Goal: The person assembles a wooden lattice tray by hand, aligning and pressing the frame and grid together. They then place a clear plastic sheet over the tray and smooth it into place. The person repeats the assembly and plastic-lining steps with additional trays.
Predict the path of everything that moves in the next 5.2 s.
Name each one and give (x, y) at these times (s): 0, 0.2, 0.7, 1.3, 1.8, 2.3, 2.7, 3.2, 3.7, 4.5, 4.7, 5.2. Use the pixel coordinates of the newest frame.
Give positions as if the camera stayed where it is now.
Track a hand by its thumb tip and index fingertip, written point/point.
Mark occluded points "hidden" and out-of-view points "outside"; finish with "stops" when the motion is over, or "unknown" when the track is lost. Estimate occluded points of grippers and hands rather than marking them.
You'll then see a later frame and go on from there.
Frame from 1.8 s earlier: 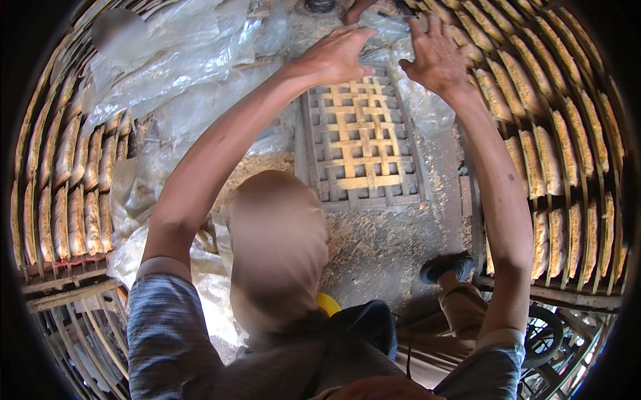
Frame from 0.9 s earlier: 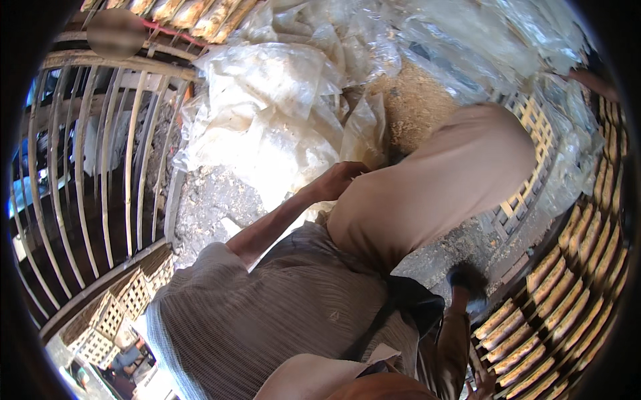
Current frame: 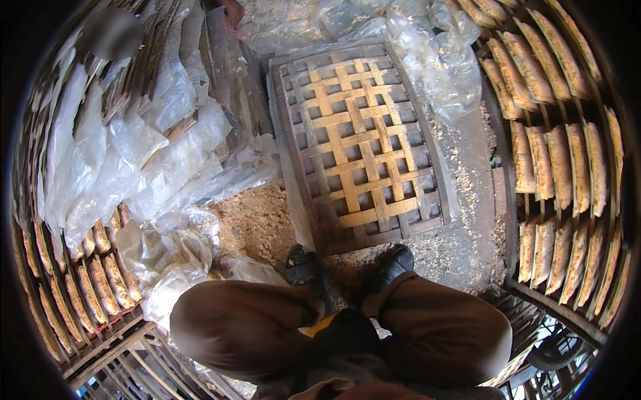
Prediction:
clear plastic sheet: hidden hidden hidden (211, 306) (165, 348) (259, 362) (559, 299) (557, 325) (556, 317) (558, 292) (565, 280) (536, 340)
left hand: (269, 315)/(258, 307) (272, 309)/(261, 301) (249, 290)/(234, 275) (183, 288)/(186, 289) (124, 354)/(123, 339) outside/(379, 323) (585, 318)/(583, 288) (587, 310)/(584, 294) (596, 294)/(587, 280) (620, 249)/(610, 246) (613, 187)/(616, 130) (591, 323)/(601, 300)
right hand: (489, 291)/(490, 280) (491, 280)/(492, 270) (510, 242)/(508, 223) (508, 211)/(504, 196) (509, 201)/(498, 180) (495, 348)/(536, 263) (566, 330)/(562, 318) (554, 343)/(557, 335) (550, 341)/(560, 326) (568, 314)/(573, 312) (590, 323)/(590, 315) (588, 321)/(589, 305)

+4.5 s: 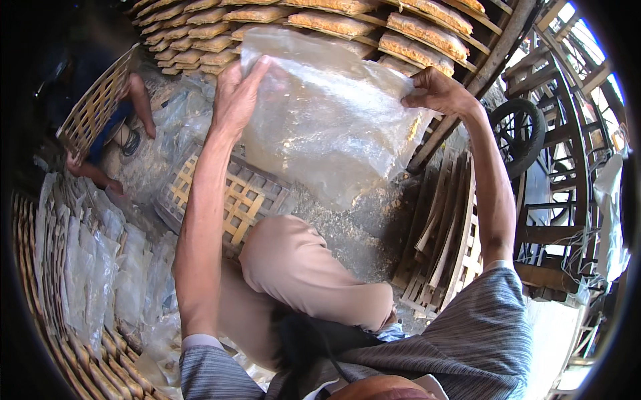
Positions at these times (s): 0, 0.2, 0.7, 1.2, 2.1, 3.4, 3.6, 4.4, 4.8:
clear plastic sheet: (325, 118) (303, 112) (348, 146) (308, 152) (268, 143) (291, 158) (283, 149) (270, 147) (284, 139)
left hand: (263, 63)/(272, 70) (236, 69)/(218, 57) (339, 81)/(329, 70) (316, 78)/(307, 75) (221, 59)/(218, 53) (269, 102)/(267, 101) (263, 98)/(261, 96) (254, 97)/(241, 89) (294, 87)/(287, 90)
right hand: (400, 107)/(407, 101) (399, 78)/(401, 78) (351, 83)/(356, 82) (350, 118)/(357, 117) (319, 127)/(325, 126) (322, 113)/(318, 108) (343, 110)/(336, 104) (338, 91)/(331, 87) (322, 79)/(321, 54)

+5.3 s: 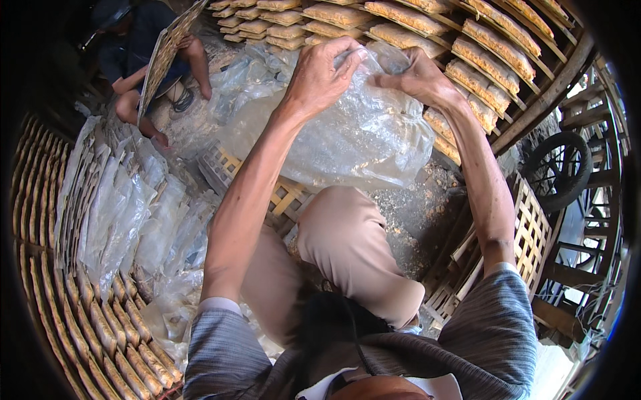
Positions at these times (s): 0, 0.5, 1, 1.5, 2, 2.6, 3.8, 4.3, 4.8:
clear plastic sheet: (346, 128) (349, 115) (350, 100) (349, 90) (354, 72) (365, 126) (353, 108) (352, 110) (346, 116)
left hand: (365, 55)/(361, 57) (366, 65)/(360, 56) (345, 43)/(336, 37) (321, 39)/(323, 32) (215, 30)/(272, 13) (380, 77)/(371, 72) (343, 51)/(337, 58) (337, 43)/(332, 57) (326, 41)/(319, 51)
right hand: (375, 83)/(385, 74) (380, 90)/(384, 68) (396, 94)/(398, 78) (459, 90)/(450, 59) (429, 82)/(428, 72) (404, 114)/(412, 95) (407, 104)/(410, 97) (413, 123)/(424, 104) (408, 135)/(421, 112)

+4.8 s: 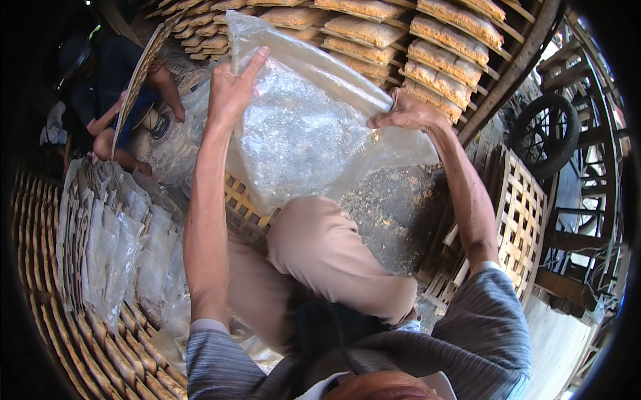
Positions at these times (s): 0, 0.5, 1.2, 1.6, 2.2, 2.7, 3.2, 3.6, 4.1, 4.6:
clear plastic sheet: (306, 122) (302, 128) (301, 124) (310, 125) (280, 110) (282, 99) (327, 86) (299, 99) (301, 84) (284, 107)
left hand: (268, 52)/(267, 63) (257, 51)/(255, 66) (249, 49)/(244, 64) (228, 53)/(219, 60) (176, 67)/(180, 77) (170, 71)/(176, 78) (200, 83)/(204, 92) (171, 82)/(175, 81) (186, 92)/(190, 94) (231, 65)/(238, 70)
right hand: (374, 129)/(386, 102) (377, 123)/(390, 106) (384, 125)/(398, 113) (391, 118)/(399, 109) (423, 96)/(405, 84) (396, 73)/(393, 81) (444, 28)/(444, 29) (421, 31)/(420, 30) (419, 28)/(415, 29) (326, 45)/outside

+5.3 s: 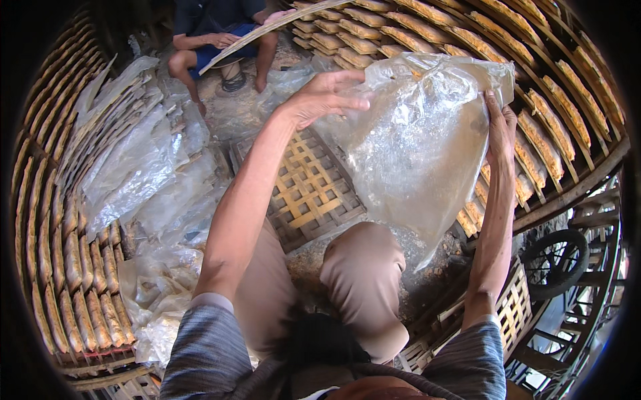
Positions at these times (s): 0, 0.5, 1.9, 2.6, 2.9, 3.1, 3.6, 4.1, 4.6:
clear plastic sheet: (421, 142) (418, 159) (404, 139) (363, 117) (293, 171) (289, 180) stops
left hand: (357, 87)/(360, 74) (403, 86)/(406, 82) (311, 94)/(312, 93) (252, 78)/(254, 78) (225, 138)/(224, 128) (249, 144)/(240, 128) (258, 212)/(240, 200) (265, 225)/(245, 210) (210, 334)/(199, 327)
right hand: (486, 92)/(476, 98) (412, 63)/(433, 79) (508, 58)/(507, 56) (432, 184)/(435, 166) (329, 237)/(315, 225) (307, 247)/(293, 233) (348, 183)/(360, 172) (355, 187)/(363, 187) (360, 251)/(360, 247)

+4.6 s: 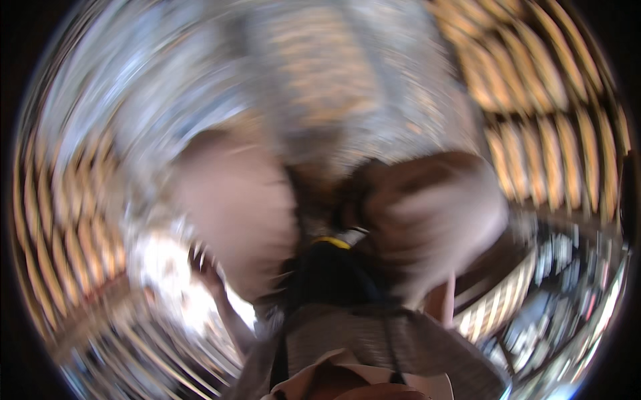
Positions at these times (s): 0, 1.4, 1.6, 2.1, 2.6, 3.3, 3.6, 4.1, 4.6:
pale woven bamboo lattice tray: (496, 305) (494, 318) (533, 351) (545, 331) (547, 322) (605, 162) (573, 103) (603, 161) (615, 182)
left hand: (205, 251)/(194, 243) (334, 93)/(350, 81) (340, 93)/(354, 81) (328, 96)/(337, 77) (376, 115)/(383, 92) outside/(447, 22) outside outside/(455, 16) (473, 7)/(473, 30)
right hand: (390, 176)/(390, 168) (491, 333)/(487, 338) (487, 310)/(487, 310) (391, 210)/(399, 203) (548, 308)/(552, 306) (554, 172)/(552, 160) (541, 127)/(536, 116) (544, 163)/(543, 153) (532, 172)/(530, 162)

